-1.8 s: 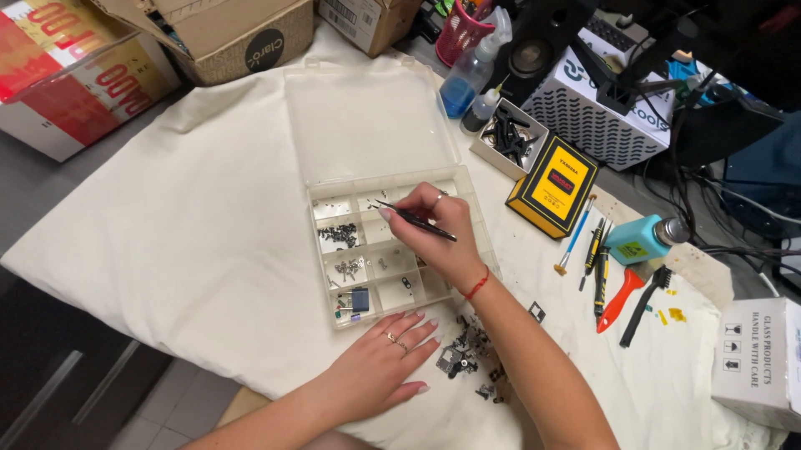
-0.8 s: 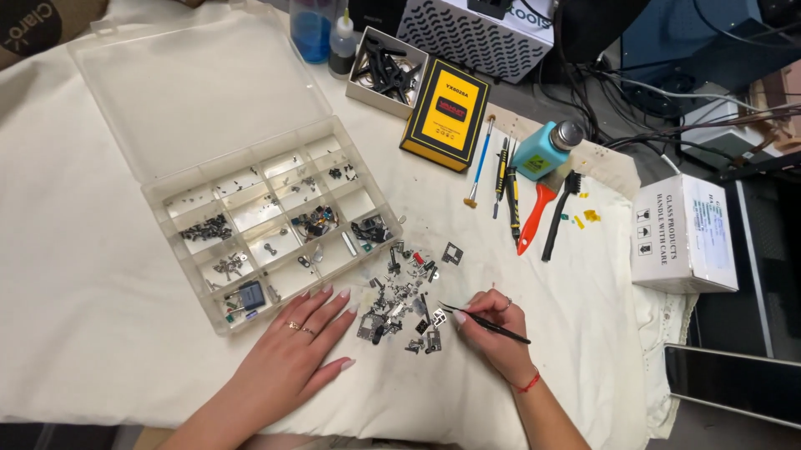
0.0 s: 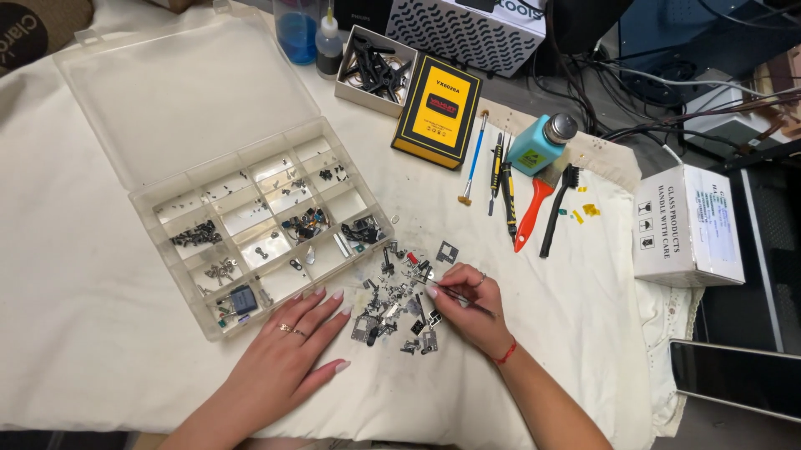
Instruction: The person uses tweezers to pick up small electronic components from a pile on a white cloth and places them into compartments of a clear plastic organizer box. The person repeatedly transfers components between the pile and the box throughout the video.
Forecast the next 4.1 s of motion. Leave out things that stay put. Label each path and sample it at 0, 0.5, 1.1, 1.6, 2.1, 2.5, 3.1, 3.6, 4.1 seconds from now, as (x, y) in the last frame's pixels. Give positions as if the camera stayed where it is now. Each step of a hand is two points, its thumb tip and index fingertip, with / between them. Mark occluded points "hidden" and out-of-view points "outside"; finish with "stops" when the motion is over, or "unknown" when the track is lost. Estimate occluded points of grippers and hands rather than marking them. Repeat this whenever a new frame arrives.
black tweezers: (447, 292) (449, 289) (453, 289) (453, 290) (456, 292) (456, 293) (457, 292) (449, 287) (374, 205)
right hand: (432, 291)/(442, 290) (426, 286)/(434, 286) (427, 287)/(435, 285) (426, 288)/(434, 284) (429, 291)/(436, 287) (430, 292)/(436, 287) (430, 292)/(437, 287) (422, 285)/(429, 281) (335, 205)/(347, 202)

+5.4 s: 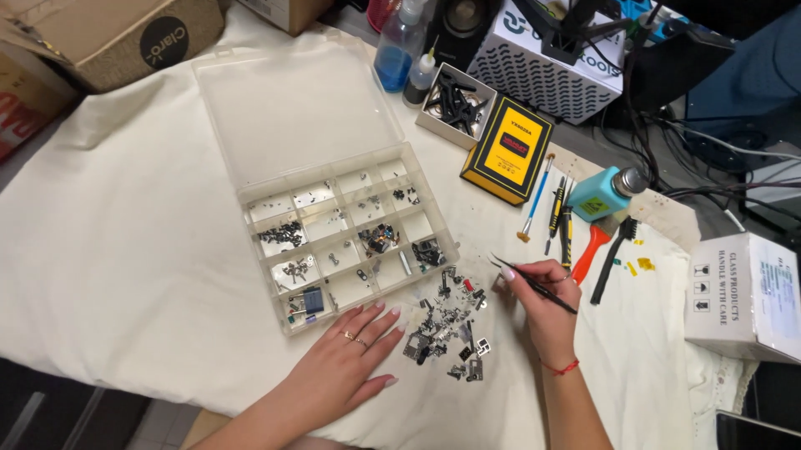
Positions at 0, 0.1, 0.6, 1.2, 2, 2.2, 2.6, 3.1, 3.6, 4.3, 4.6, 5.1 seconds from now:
black tweezers: (536, 285) (533, 310) (520, 330) (524, 328) (533, 318) (540, 310) (492, 219) (404, 172) (482, 221) (522, 290) (520, 310) (509, 314)
right hand: (508, 273)/(516, 273) (506, 296)/(513, 295) (492, 320)/(500, 320) (495, 315)/(499, 320) (519, 310)/(525, 305) (522, 301)/(528, 299) (465, 211)/(475, 205) (377, 171)/(385, 170) (447, 215)/(452, 212) (496, 286)/(497, 278) (493, 306)/(493, 302) (488, 312)/(488, 304)

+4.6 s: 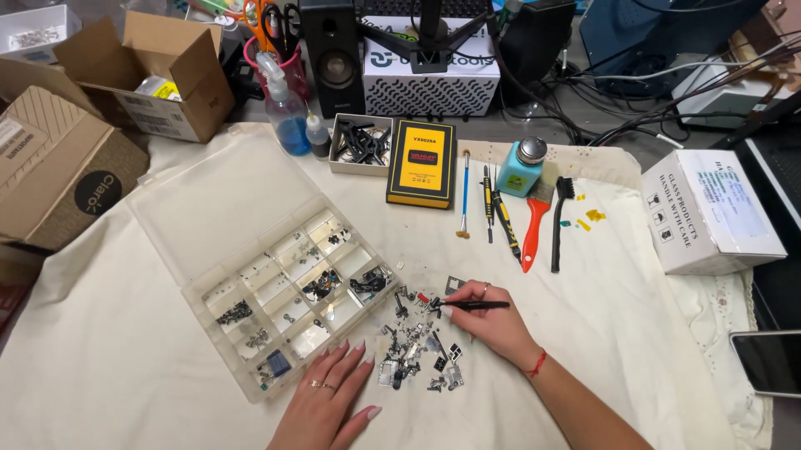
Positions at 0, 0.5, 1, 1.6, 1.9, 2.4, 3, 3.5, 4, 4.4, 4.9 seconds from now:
black tweezers: (473, 305) (462, 313) (455, 318) (458, 316) (472, 308) (464, 294) (327, 225) (398, 227) (483, 302) (474, 346) (463, 356)
right hand: (447, 310)/(447, 306) (441, 318)/(440, 310) (438, 318)/(434, 309) (437, 316)/(438, 311) (445, 308)/(445, 305) (436, 295)/(437, 290) (307, 231)/(307, 230) (369, 228)/(372, 222) (456, 302)/(457, 298) (447, 347)/(449, 340) (440, 356)/(440, 352)

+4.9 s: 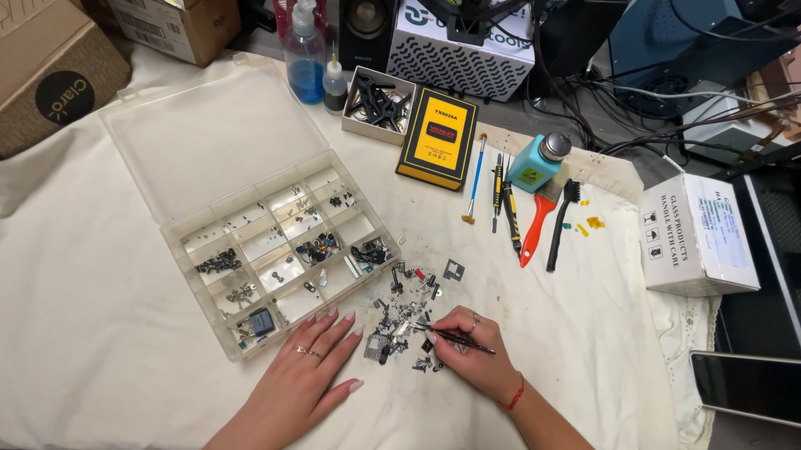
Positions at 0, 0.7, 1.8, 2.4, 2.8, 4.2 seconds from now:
black tweezers: (456, 339) (456, 338) (351, 226) (241, 216) (266, 211) (487, 301)
left hand: (360, 383)/(360, 334) (360, 383)/(360, 334) (362, 384)/(361, 337) (369, 389)/(367, 340) (368, 387)/(365, 337) (361, 361)/(355, 320)
right hand: (431, 336)/(433, 332) (432, 335)/(432, 332) (315, 221)/(317, 222) (214, 222)/(216, 224) (232, 216)/(238, 212) (458, 297)/(459, 293)

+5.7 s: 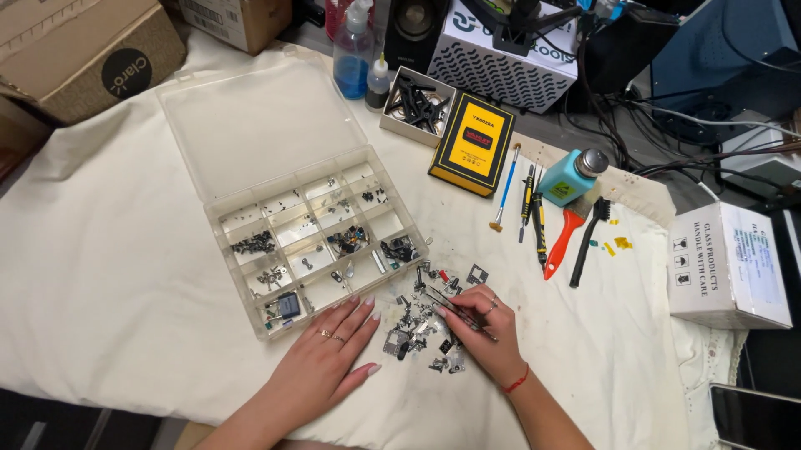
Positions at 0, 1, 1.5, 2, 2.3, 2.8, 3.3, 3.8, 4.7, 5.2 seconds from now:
black tweezers: (461, 314) (458, 312) (461, 311) (469, 318) (474, 314) (457, 322) (458, 319) (486, 307) (280, 224) (254, 247)
left hand: (378, 366)/(378, 320) (379, 366)/(380, 318) (380, 367)/(379, 319) (380, 367)/(380, 319) (380, 367)/(380, 319) (380, 367)/(379, 321) (380, 367)/(380, 319) (378, 376)/(378, 327) (363, 366)/(373, 346) (368, 372)/(375, 347)
right hand: (440, 311)/(447, 304) (442, 305)/(446, 306) (442, 305)/(447, 303) (449, 308)/(453, 308) (453, 307)/(461, 303) (438, 311)/(442, 308) (438, 310)/(444, 307) (459, 299)/(461, 301) (246, 235)/(262, 239) (241, 258)/(241, 257)

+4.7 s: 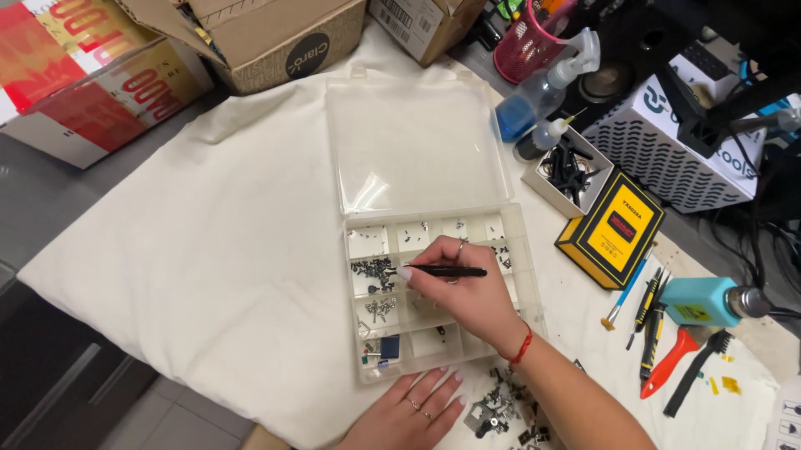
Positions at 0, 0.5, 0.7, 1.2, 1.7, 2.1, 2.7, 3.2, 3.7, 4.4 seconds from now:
black tweezers: (438, 270) (388, 273) (394, 270) (527, 319) (625, 413) (618, 424) (615, 416) (615, 415) (605, 419) (606, 448)
left hand: (445, 422)/(458, 403) (445, 428)/(458, 403) (445, 432)/(457, 402) (447, 429)/(460, 400) outside/(463, 385) outside/(487, 396) outside/(484, 405) outside/(483, 405) outside/(484, 409) outside/(484, 411)
right hand: (401, 271)/(413, 278) (373, 281)/(372, 279) (376, 279)/(379, 277) (491, 317)/(500, 305) (596, 391)/(600, 390) (597, 405)/(595, 406) (593, 402)/(593, 397) (594, 399)/(593, 398) (586, 405)/(594, 403) (585, 427)/(593, 427)

